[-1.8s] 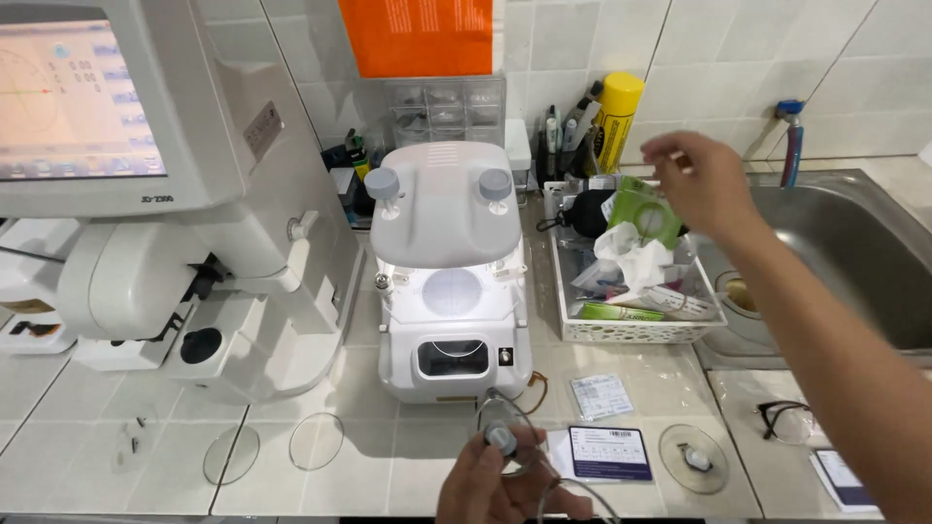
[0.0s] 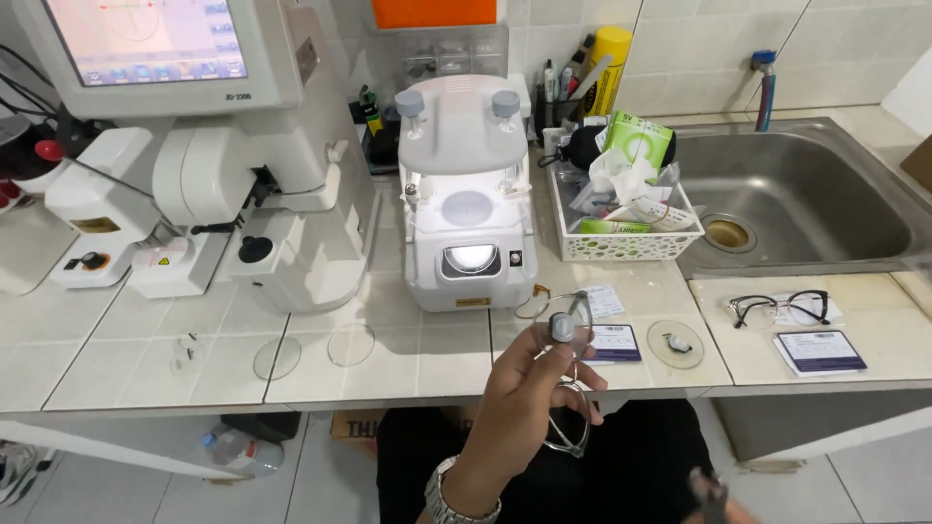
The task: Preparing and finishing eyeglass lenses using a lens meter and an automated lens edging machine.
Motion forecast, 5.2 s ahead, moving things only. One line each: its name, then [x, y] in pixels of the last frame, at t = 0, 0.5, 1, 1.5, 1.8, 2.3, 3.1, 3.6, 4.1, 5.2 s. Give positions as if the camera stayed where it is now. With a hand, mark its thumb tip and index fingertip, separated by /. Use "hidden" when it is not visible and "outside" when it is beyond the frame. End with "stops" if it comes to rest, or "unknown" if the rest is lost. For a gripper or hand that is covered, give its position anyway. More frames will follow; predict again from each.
thin metal-frame eyeglasses: [568, 376] [561, 369] [562, 372] [568, 381] [568, 386] [562, 351] [606, 324] stops
small grey and black lens block: [562, 327] [559, 331] [561, 332] [567, 338] [567, 340] [707, 275] [700, 257] [569, 334] [491, 348] [511, 331]
metal deblocking pliers: hidden [615, 336] [608, 330] [617, 338] [616, 345] [727, 321] [705, 296] [602, 369] [601, 387] [580, 93]
left hand: [569, 346]/[588, 340] [569, 354]/[586, 338] [572, 354]/[588, 327] [582, 357]/[593, 316] [581, 361]/[595, 324] [575, 336]/[577, 311] [580, 334]/[551, 311] [573, 350]/[569, 315] [493, 358]/[493, 336] [517, 344]/[506, 325]

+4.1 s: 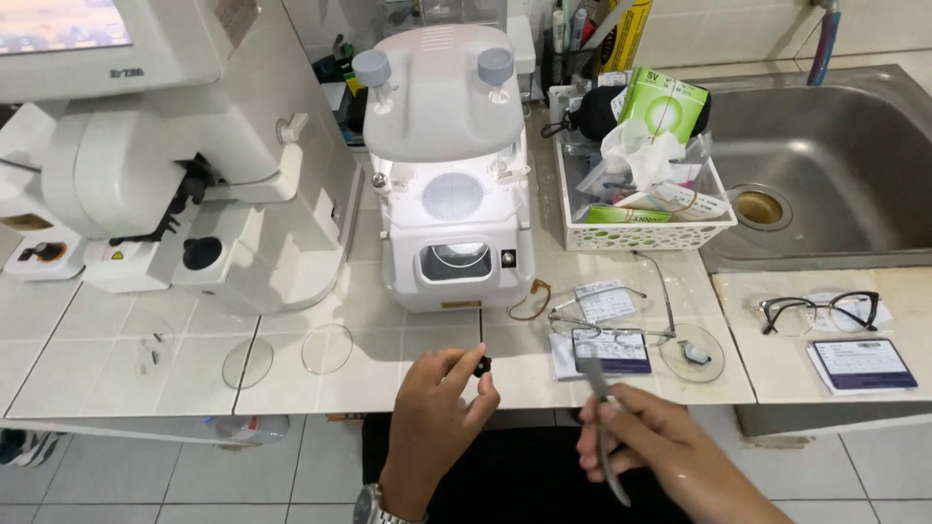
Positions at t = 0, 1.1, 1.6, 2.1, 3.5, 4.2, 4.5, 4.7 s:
small grey and black lens block: [482, 365] [508, 337] [502, 336] [506, 335] [506, 335] [506, 335] hidden hidden
metal deblocking pliers: [606, 425] [604, 42] [598, 64] hidden hidden hidden hidden hidden
round uncut lens with block: [693, 352] [693, 352] [693, 352] [693, 352] [787, 328] outside outside outside
left hand: [484, 374]/[485, 350] [515, 351]/[503, 328] [507, 349]/[495, 324] [518, 347]/[490, 324] [722, 386]/[686, 348] outside outside outside
right hand: [608, 403]/[584, 415] [598, 25]/[610, 40] [590, 45]/[601, 54] unknown

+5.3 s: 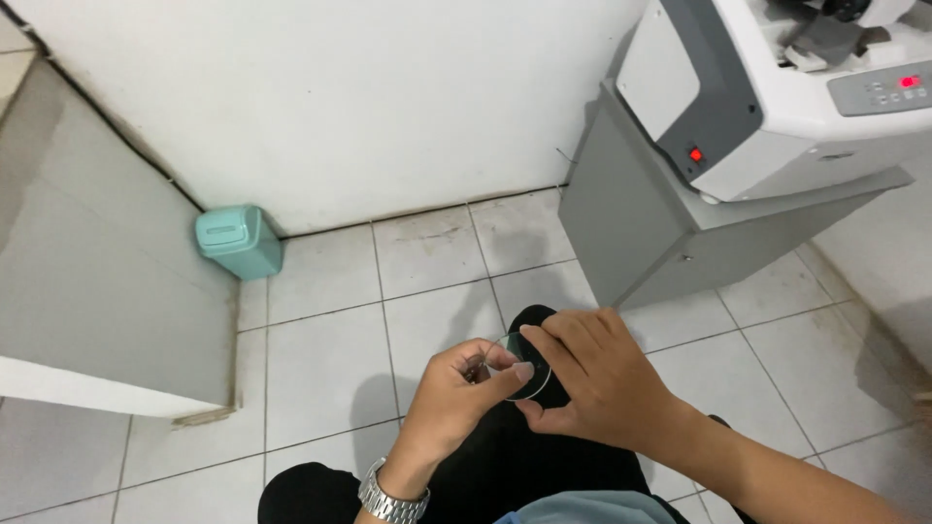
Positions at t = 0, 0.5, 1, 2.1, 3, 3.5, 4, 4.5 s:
round uncut lens with block: [518, 365] [759, 275] [911, 218] [880, 6] [899, 4] stops
left hand: [528, 369]/[520, 379] [754, 281]/[748, 293] [908, 222]/[900, 230] [876, 148]/[888, 153] [910, 122]/[922, 130] [881, 100]/[906, 124] outside [847, 28]/outside
right hand: [522, 389]/[530, 337] [754, 308]/[754, 251] [905, 223]/[890, 232] [879, 11]/[879, 23] [908, 22]/[894, 6] outside outside/[927, 99] outside

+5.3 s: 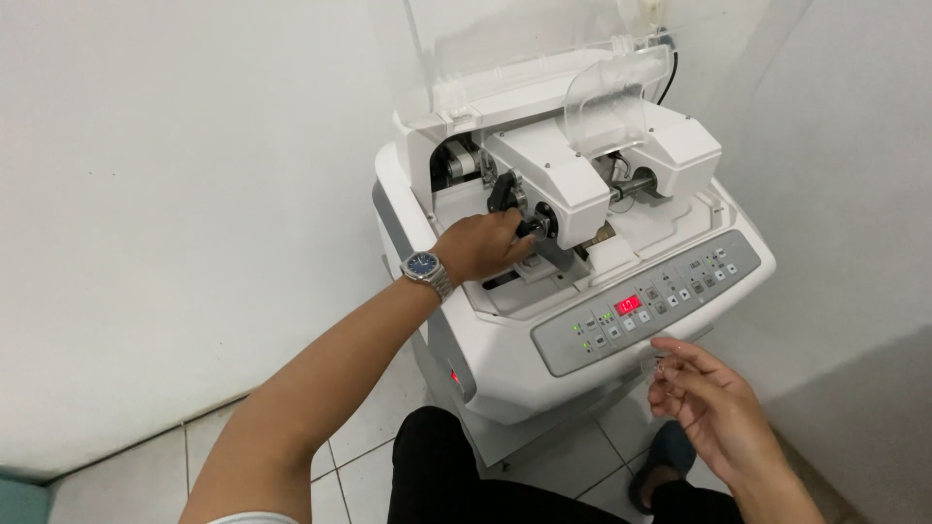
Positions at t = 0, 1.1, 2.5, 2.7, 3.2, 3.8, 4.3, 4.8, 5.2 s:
black clamp knob: [524, 227] [519, 225] [524, 225] [524, 222] [518, 226] [434, 234] [394, 261] [468, 249] [502, 243]
clear shaped template lens: [543, 223] [540, 221] hidden hidden hidden [528, 221] [529, 224] [527, 230] [527, 239]
left hand: [534, 242]/[511, 237] [512, 209]/[523, 243] [523, 212]/[529, 234] [521, 210]/[529, 240] [516, 208]/[524, 237] [421, 206]/[448, 221] [384, 200]/[424, 265] [500, 214]/[506, 230] [526, 218]/[523, 230]
right hand: [667, 372]/[653, 344] [543, 229]/[558, 238] [540, 230]/[552, 243] [543, 227]/[549, 242] [539, 230]/[548, 243] [540, 229]/[547, 241] [544, 224]/[552, 239] [542, 226]/[549, 249] [542, 229]/[546, 241]

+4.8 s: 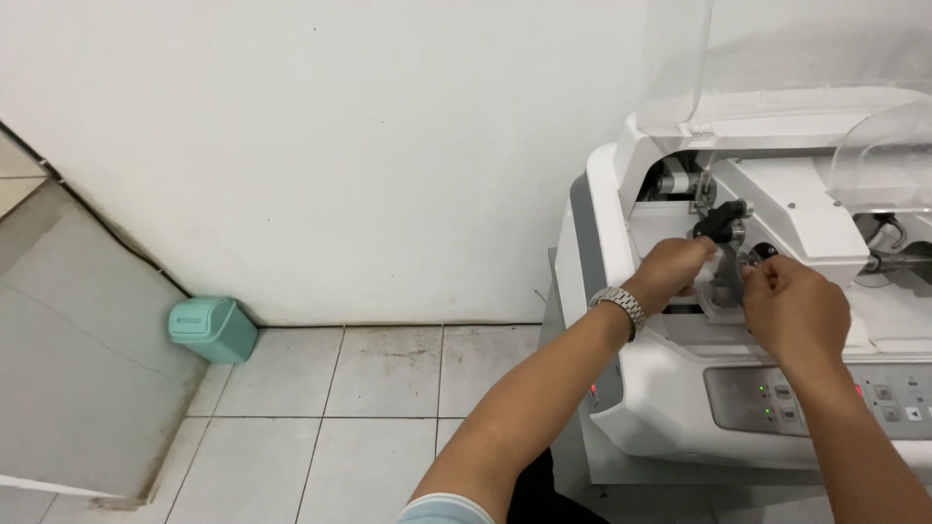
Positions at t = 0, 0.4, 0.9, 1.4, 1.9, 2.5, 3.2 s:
black clamp knob: [669, 266] [700, 274] hidden hidden hidden hidden hidden
left hand: [710, 245]/[709, 262] [740, 257]/[730, 268] [744, 251]/[733, 261] [717, 236]/[732, 255] [723, 246]/[737, 262] [721, 243]/[733, 260] [731, 270]/[734, 281]
right hand: [754, 272]/[751, 299] [752, 275]/[752, 289] [746, 265]/[744, 282] [749, 268]/[753, 289] [745, 266]/[750, 289] [775, 301]/[754, 307] [750, 289]/[744, 297]

